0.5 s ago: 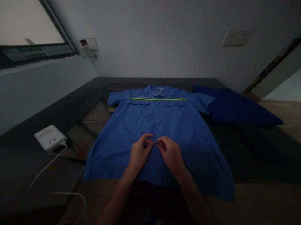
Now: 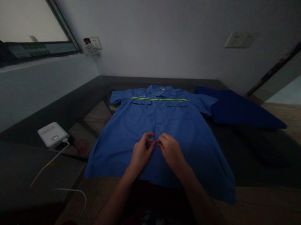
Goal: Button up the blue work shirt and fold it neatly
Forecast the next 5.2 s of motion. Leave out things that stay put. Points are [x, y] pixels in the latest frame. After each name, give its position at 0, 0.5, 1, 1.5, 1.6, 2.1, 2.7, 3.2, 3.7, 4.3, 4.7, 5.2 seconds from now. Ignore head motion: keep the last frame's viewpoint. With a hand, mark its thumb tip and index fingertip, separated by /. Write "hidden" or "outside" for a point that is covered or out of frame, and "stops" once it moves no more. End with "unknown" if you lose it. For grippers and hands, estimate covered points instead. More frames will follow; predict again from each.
left hand: [154, 143]/[154, 135] [155, 143]/[155, 138] [155, 143]/[155, 137] [154, 144]/[155, 138] [154, 144]/[155, 138] [156, 143]/[156, 145] [158, 146]/[156, 146] [156, 146]/[155, 147] [155, 145]/[155, 144] [155, 144]/[155, 139] [158, 152]/[161, 139] [145, 155]/[151, 154]
right hand: [161, 141]/[156, 144] [161, 142]/[158, 147] [161, 142]/[158, 147] [159, 142]/[156, 145] [160, 142]/[157, 145] [160, 142]/[160, 144] [160, 142]/[161, 142] [160, 143]/[161, 143] [162, 143]/[160, 139] [164, 143]/[161, 142] [162, 155]/[163, 141] [152, 182]/[149, 170]

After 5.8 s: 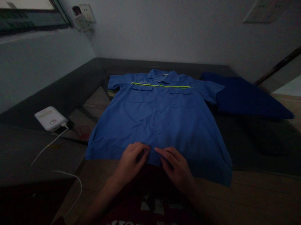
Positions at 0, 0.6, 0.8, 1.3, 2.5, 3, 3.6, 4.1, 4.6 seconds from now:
left hand: [147, 152]/[150, 152] [155, 157]/[154, 157] [156, 157]/[156, 154] [155, 152]/[156, 152] [155, 152]/[154, 153] [154, 154]/[153, 156] [154, 160]/[154, 162] stops
right hand: [164, 159]/[154, 150] [164, 157]/[160, 153] [165, 157]/[161, 152] [162, 156]/[160, 152] [161, 153]/[159, 154] [162, 156]/[158, 152] [165, 159]/[160, 157] [164, 157]/[159, 158] [162, 159]/[156, 159]

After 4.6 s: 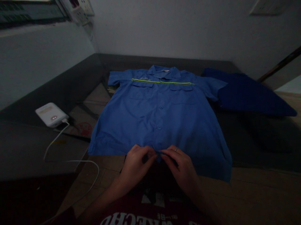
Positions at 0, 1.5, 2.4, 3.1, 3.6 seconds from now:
left hand: [155, 155]/[155, 156] [156, 152]/[150, 149] [154, 155]/[151, 147] [153, 155]/[153, 149] [155, 157]/[156, 148]

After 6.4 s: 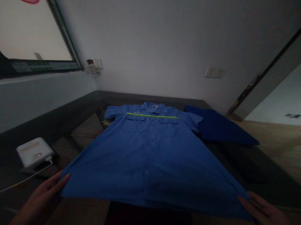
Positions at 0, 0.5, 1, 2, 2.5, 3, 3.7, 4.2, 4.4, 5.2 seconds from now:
blue work shirt: hidden [150, 145] [151, 145] [147, 141] [147, 140] [146, 139] [147, 141] [148, 141] [149, 142] [148, 145]

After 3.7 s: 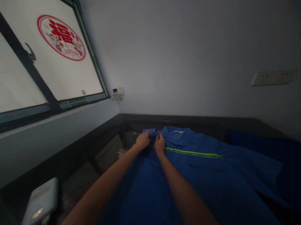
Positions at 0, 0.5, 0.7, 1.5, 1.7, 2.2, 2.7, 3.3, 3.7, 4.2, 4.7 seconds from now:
left hand: [150, 138]/[149, 136] [133, 156]/[140, 145] [132, 153]/[137, 149] [140, 154]/[141, 148] [141, 156]/[141, 148] [143, 154]/[146, 149] [146, 157]/[148, 148] [146, 158]/[148, 148] [146, 158]/[148, 148] [146, 157]/[148, 148] [151, 150]/[153, 144]
right hand: [158, 136]/[157, 133] [155, 142]/[154, 135] [155, 139]/[154, 132] [141, 138]/[142, 134] [141, 138]/[144, 133] [145, 132]/[145, 128] [148, 141]/[147, 136] [143, 139]/[143, 135] [141, 139]/[143, 133] [187, 151]/[183, 149] [296, 199]/[290, 200]

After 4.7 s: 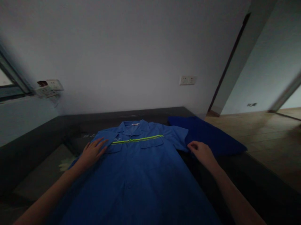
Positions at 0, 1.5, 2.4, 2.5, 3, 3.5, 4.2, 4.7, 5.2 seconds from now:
blue work shirt: [134, 175] [132, 171] [126, 172] [126, 172] [127, 170] [126, 168] [125, 166] [126, 165] [126, 167]
left hand: [105, 147]/[108, 141] [179, 127]/[179, 124] [148, 126]/[152, 124] [147, 128]/[151, 127] [159, 126]/[157, 127] [162, 127]/[163, 124] [165, 126]/[163, 126] [165, 122]/[163, 122] [162, 123]/[160, 125]
right hand: [189, 146]/[188, 148] [186, 145]/[182, 143] [168, 160]/[163, 149] [169, 160]/[162, 152] [177, 151]/[171, 149] [180, 151]/[175, 150] [173, 153]/[166, 148] [173, 153]/[166, 148] [177, 150]/[169, 143]

